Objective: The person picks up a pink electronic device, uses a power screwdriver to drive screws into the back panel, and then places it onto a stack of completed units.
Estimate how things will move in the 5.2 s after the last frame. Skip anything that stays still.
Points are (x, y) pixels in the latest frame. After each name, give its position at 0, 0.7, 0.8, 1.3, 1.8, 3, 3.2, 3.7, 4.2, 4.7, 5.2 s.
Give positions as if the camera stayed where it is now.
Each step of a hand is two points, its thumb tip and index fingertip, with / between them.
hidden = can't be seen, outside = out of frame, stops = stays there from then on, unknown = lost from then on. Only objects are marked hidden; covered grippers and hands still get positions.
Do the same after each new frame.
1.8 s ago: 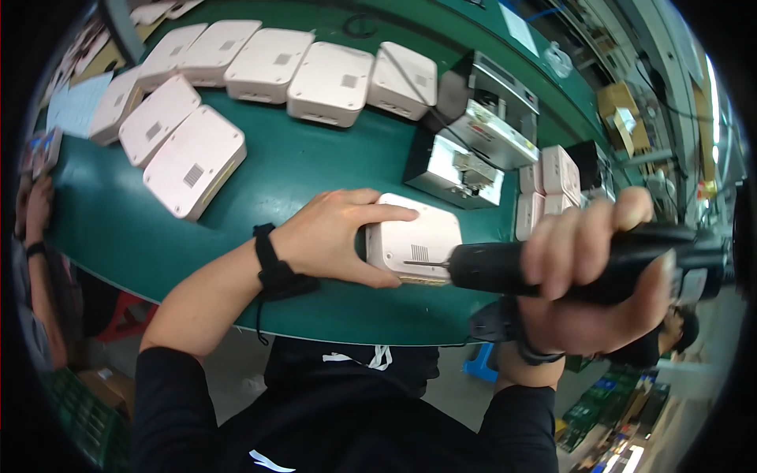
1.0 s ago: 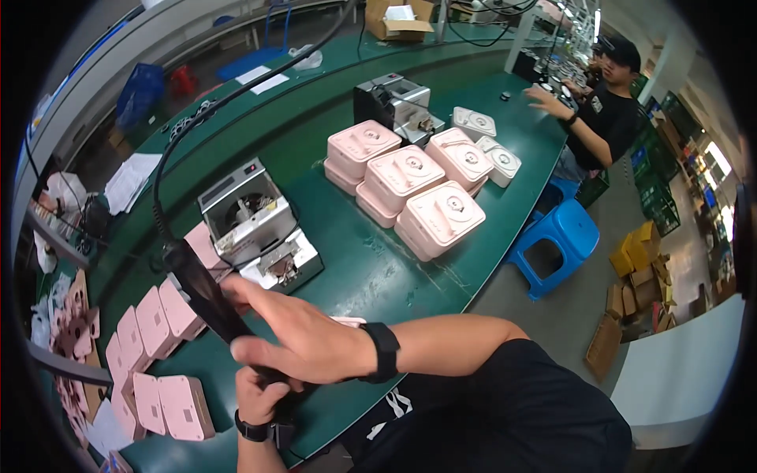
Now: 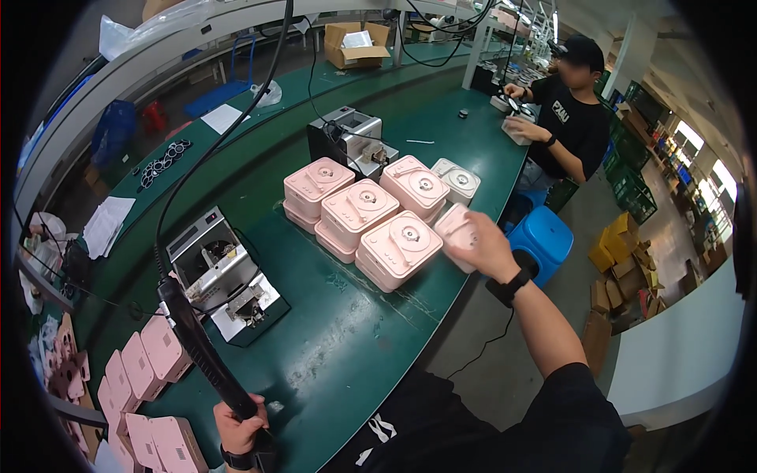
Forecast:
black power screwdriver: (203, 349) (406, 339) (406, 335) (401, 304) (346, 278) (264, 280) (268, 281) (211, 255) (218, 299) (220, 305) (212, 276)
pink electronic device: (177, 446) (177, 446) (177, 446) (188, 437) (289, 370) (276, 375) stops
left hand: (261, 419)/(258, 399) (393, 429)/(377, 417) (391, 418)/(375, 403) (216, 449)/(183, 435) (314, 402)/(287, 362) (294, 408)/(263, 364) stops
right hand: (455, 245)/(471, 213) (388, 403)/(345, 341) (419, 355)/(372, 323) (420, 303)/(394, 262) (330, 264)/(322, 255) (239, 260)/(243, 262) (246, 265)/(246, 265) (183, 233)/(188, 235) (190, 276)/(196, 281) (196, 292)/(200, 293) (180, 247)/(185, 257)

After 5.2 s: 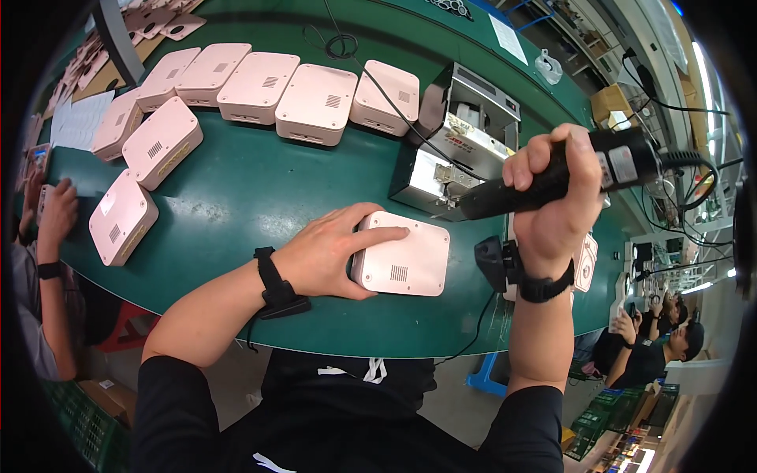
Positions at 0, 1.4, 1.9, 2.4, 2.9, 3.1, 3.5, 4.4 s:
black power screwdriver: (561, 175) (571, 165) (559, 251) (555, 252) (545, 267) (539, 267) (541, 269) (566, 214)
pink electronic device: (402, 254) (391, 234) (391, 232) (393, 233) (393, 234) (392, 234) (390, 233) (401, 237)
left hand: (367, 286)/(403, 234) (356, 266)/(391, 211) stops
right hand: (583, 134)/(557, 130) (593, 129)/(566, 126) (592, 228)/(561, 212) (589, 234)/(559, 218) (557, 257)/(539, 235) (548, 263)/(533, 236) (564, 280)/(541, 245) (594, 175)/(565, 167)

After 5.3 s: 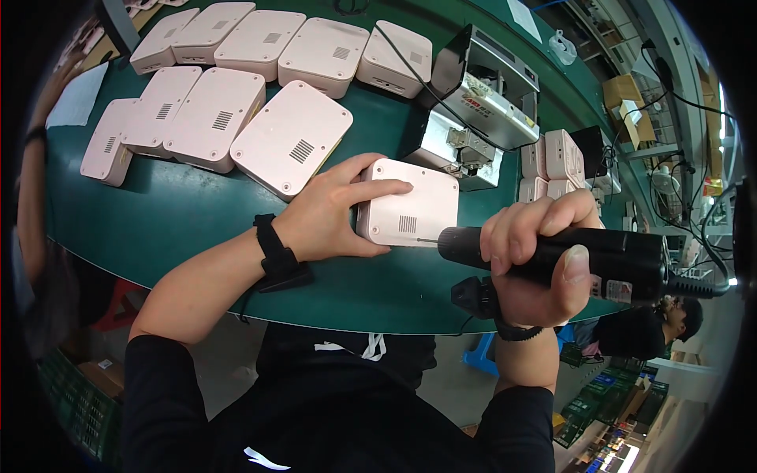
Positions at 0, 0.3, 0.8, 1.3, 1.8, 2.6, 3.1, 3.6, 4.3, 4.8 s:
black power screwdriver: (554, 257) (598, 197) (583, 205) (507, 272) (584, 274) (427, 189) (368, 122) (389, 136) (380, 145) (378, 138)
pink electronic device: (409, 205) (412, 209) (410, 207) (407, 204) (412, 219) (522, 248) (426, 268) (595, 306) (568, 300) (566, 295)
left hand: (378, 246)/(409, 190) (377, 249)/(411, 199) (379, 247)/(409, 195) (382, 244)/(414, 195) (385, 254)/(407, 203) (378, 311)/(393, 259) (357, 227)/(362, 204) (366, 228)/(365, 207) (356, 225)/(354, 204) (309, 194)/(321, 179)
right hand: (576, 260)/(557, 212) (632, 176)/(601, 152) (640, 179)/(603, 150) (532, 306)/(515, 212) (649, 318)/(617, 220) (518, 211)/(467, 165) (415, 308)/(452, 253) (586, 313)/(606, 319) (542, 312)/(583, 317) (537, 311)/(575, 311)

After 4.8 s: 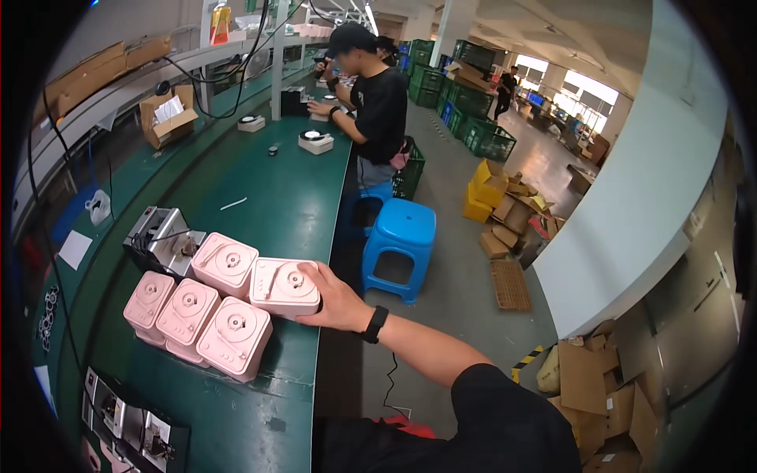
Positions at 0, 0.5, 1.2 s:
pink electronic device: (282, 306) (305, 258) (270, 245)
pink electronic device: (285, 284) (315, 240) (252, 226)
right hand: (304, 322)/(304, 266) (322, 270)/(333, 223) (280, 262)/(270, 211)

